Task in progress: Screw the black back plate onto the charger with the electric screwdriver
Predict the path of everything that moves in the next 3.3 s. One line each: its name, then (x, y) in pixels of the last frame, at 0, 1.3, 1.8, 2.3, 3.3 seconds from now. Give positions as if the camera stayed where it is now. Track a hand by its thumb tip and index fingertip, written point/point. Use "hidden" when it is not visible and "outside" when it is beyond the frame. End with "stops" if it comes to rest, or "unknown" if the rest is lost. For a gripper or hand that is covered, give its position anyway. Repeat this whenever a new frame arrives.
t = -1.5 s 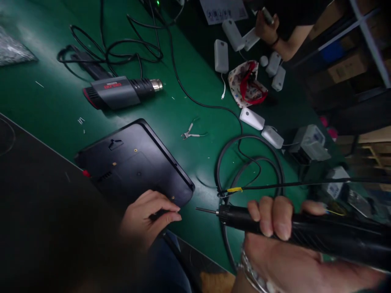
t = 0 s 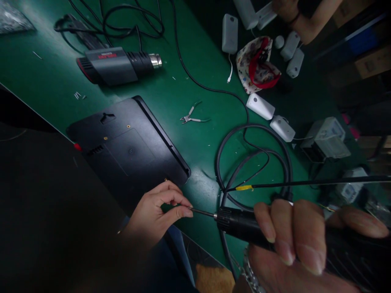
black electric screwdriver: (312, 242) hidden (227, 193) (208, 197) (189, 200)
charger with black back plate: (129, 152) (129, 152) (129, 152) (132, 153) (138, 154)
small silver screw: (194, 209) (183, 170) hidden hidden hidden
left hand: (192, 209)/(191, 210) (174, 166)/(188, 170) (180, 169)/(187, 173) (138, 153)/(125, 127) (114, 135)/(81, 109)

